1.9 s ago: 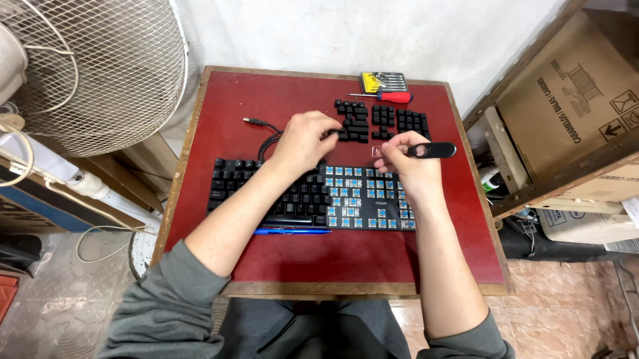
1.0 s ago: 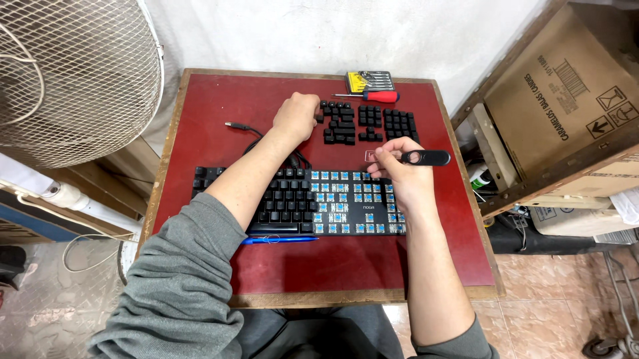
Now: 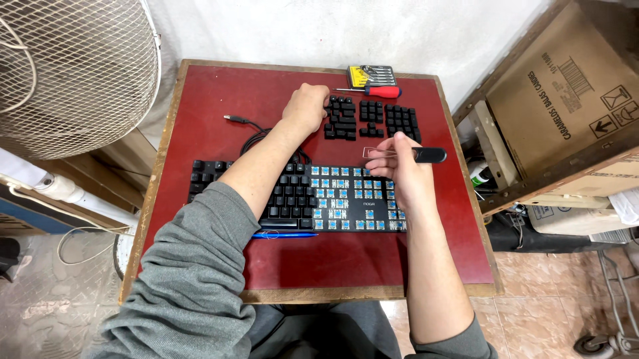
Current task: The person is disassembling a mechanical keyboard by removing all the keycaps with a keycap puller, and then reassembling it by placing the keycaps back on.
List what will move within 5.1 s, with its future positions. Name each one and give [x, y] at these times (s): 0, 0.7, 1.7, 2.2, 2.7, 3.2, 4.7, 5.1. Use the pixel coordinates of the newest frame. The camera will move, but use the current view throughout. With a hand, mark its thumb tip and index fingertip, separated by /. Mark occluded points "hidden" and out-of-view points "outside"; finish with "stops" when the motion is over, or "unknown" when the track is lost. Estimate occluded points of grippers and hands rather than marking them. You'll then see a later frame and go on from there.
black-handled wire keycap puller: [408, 155] [385, 167] [330, 202] [331, 204] [353, 192] [368, 188] [406, 172] [413, 165]
black keycap: [307, 223] [307, 223] hidden hidden [316, 210] [316, 192] [299, 165] [307, 155]
left hand: [323, 114]/[324, 108] [303, 182]/[306, 165] [303, 237]/[316, 196] [311, 233]/[321, 207] [326, 224]/[328, 204] [321, 197]/[326, 179] [305, 164]/[307, 163] [320, 135]/[320, 127]
right hand: [396, 134]/[381, 148] [379, 150]/[362, 166] [321, 195]/[323, 212] [315, 193]/[321, 213] [341, 185]/[337, 200] [361, 176]/[343, 183] [413, 160]/[395, 162] [419, 158]/[404, 157]

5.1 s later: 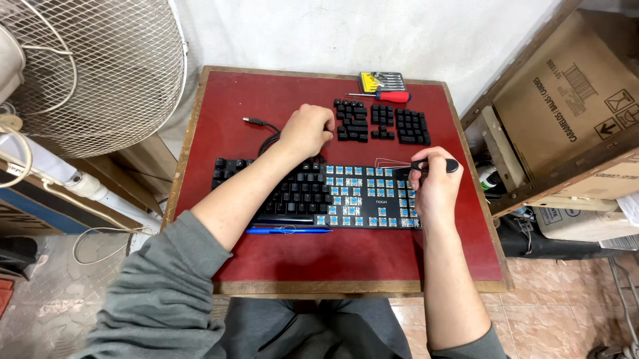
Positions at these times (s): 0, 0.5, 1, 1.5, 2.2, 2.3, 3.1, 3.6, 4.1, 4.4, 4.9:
black-handled wire keycap puller: [422, 165] [421, 166] [415, 171] [375, 178] [351, 187] [346, 190] [337, 190] [359, 178] [374, 178] [383, 176] [393, 169]
black keycap: [321, 154] [327, 145] [333, 137] stops
black keycap: hidden hidden hidden hidden hidden hidden hidden [325, 202] [333, 184] [338, 186] [353, 173]
left hand: [332, 137]/[331, 130] [332, 141]/[330, 139] [333, 136]/[332, 131] [322, 199]/[326, 178] [325, 223]/[328, 196] [324, 222]/[328, 198] [322, 214]/[324, 203] [323, 209]/[326, 196] [332, 190]/[334, 176] [337, 197]/[341, 182] [351, 178]/[356, 165]
right hand: [428, 158]/[413, 157] [427, 158]/[412, 159] [419, 163]/[404, 167] [372, 170]/[360, 181] [345, 180]/[338, 193] [343, 179]/[338, 194] [324, 180]/[339, 197] [347, 164]/[352, 190] [361, 164]/[351, 177] [380, 160]/[363, 172] [401, 154]/[380, 161]

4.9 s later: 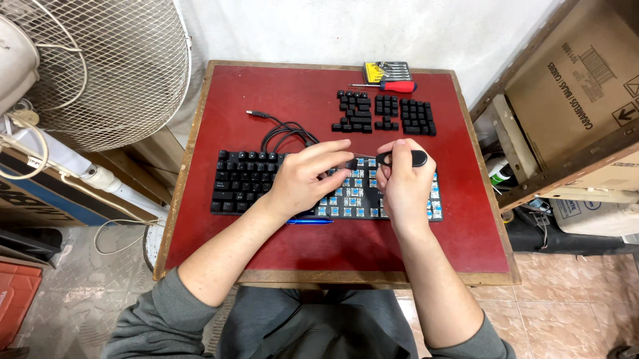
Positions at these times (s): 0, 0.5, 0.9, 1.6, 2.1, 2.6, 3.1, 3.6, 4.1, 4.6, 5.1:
black-handled wire keycap puller: [391, 159] [438, 149] [438, 151] [427, 156] [372, 169] [352, 171] [347, 170] [350, 175] [340, 165] [332, 174] [353, 160]
black keycap: [350, 164] [329, 110] [334, 120] stops
left hand: [349, 168]/[353, 155] [326, 114]/[328, 105] [330, 122]/[335, 117] [318, 124]/[329, 120] [320, 190]/[331, 176] [325, 199]/[332, 183] [330, 198]/[332, 184] [330, 197]/[331, 185] [329, 192]/[331, 186] [331, 196]/[330, 185] [331, 194]/[336, 181]
right hand: [400, 143]/[378, 150] [455, 138]/[435, 144] [453, 137]/[433, 144] [440, 140]/[420, 149] [364, 155]/[356, 172] [351, 157]/[353, 180] [336, 157]/[344, 175] [338, 160]/[346, 182] [328, 152]/[342, 174] [319, 162]/[333, 183] [339, 143]/[349, 170]

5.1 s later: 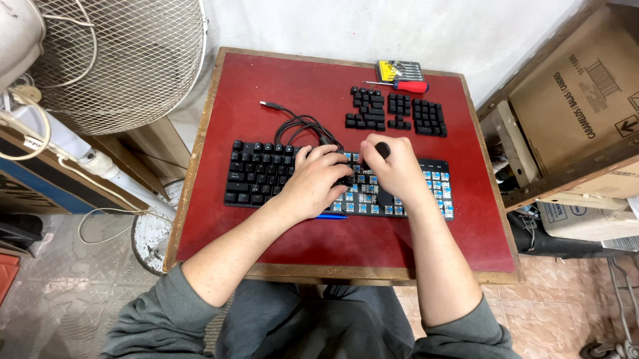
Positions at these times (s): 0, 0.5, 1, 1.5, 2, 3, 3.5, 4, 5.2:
black-handled wire keycap puller: [374, 156] [387, 153] [379, 157] [392, 154] [414, 154] [427, 151] [411, 154] [396, 157] [453, 144]
black keycap: [347, 181] [346, 174] [346, 164] [353, 165] [374, 161] [384, 156] [370, 161] [355, 166] [340, 124]
blue keyboard switch: hidden hidden [339, 165] [343, 166] [345, 185] hidden hidden hidden hidden
left hand: [344, 189]/[350, 176] [343, 183]/[344, 172] [343, 173]/[345, 163] [346, 175]/[346, 167] [343, 189]/[350, 183] [340, 187]/[341, 185] [344, 172]/[347, 169] [358, 173]/[358, 158] [343, 131]/[343, 117]
right hand: [361, 138]/[369, 165] [380, 140]/[372, 158] [353, 161]/[350, 162] [358, 159]/[350, 158] [382, 155]/[374, 152] [392, 150]/[383, 147] [376, 155]/[370, 153] [363, 157]/[362, 160] [436, 131]/[435, 137]

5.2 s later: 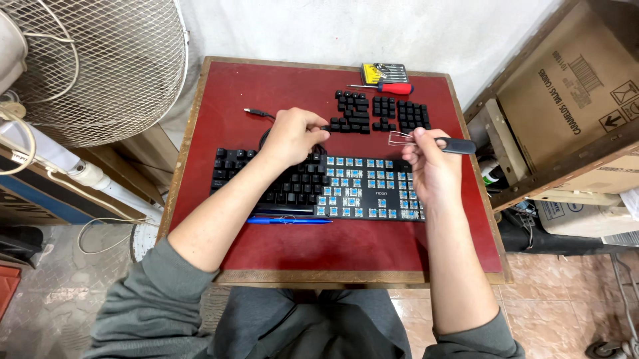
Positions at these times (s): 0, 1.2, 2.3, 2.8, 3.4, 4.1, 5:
black-handled wire keycap puller: [434, 144] [441, 152] [440, 152] [420, 151] [352, 158] [341, 158] [365, 148]
black keycap: [323, 128] [332, 113] [338, 113] hidden hidden hidden hidden
left hand: [327, 134]/[327, 120] [331, 110]/[332, 111] [336, 108]/[334, 113] [331, 109]/[328, 114] [319, 171]/[323, 168] [330, 188]/[329, 171] [332, 180]/[334, 166]
right hand: [417, 131]/[417, 137] [422, 138]/[422, 144] [421, 139]/[420, 144] [438, 138]/[403, 144] [345, 148]/[341, 170] [327, 149]/[336, 169] [353, 136]/[348, 158]

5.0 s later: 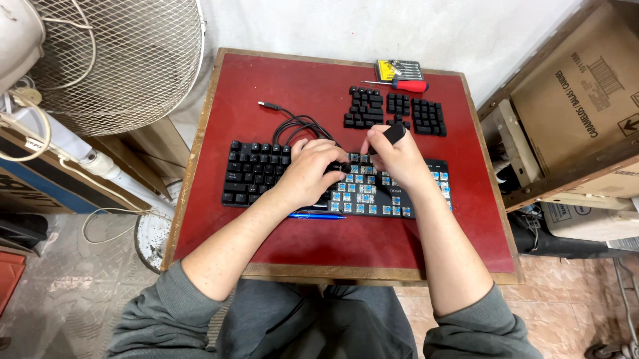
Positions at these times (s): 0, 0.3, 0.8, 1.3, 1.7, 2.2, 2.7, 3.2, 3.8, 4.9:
black-handled wire keycap puller: [380, 145] [383, 150] [386, 151] [409, 148] [416, 149] [418, 148] [421, 148] [422, 148] [405, 151] [402, 148]
black keycap: [345, 168] [348, 163] [351, 157] [370, 156] [379, 156] [379, 155] [381, 155] [381, 153] [368, 158] [346, 144]
blue keyboard switch: hidden hidden [343, 157] [344, 169] [342, 175] [337, 174] hidden hidden hidden hidden
left hand: [345, 176]/[346, 162] [346, 170]/[353, 159] [343, 167]/[343, 158] [340, 176]/[351, 165] [340, 177]/[347, 174] [341, 177]/[342, 172] [336, 175]/[336, 175] [339, 173]/[337, 169] [355, 172]/[357, 147] [345, 150]/[343, 142]
right hand: [369, 133]/[363, 154] [354, 149]/[353, 155] [354, 148]/[345, 151] [375, 145]/[366, 148] [383, 144]/[373, 147] [385, 141]/[376, 143] [387, 142]/[377, 144] [388, 142]/[379, 143] [371, 147]/[367, 147] [369, 146]/[369, 150]

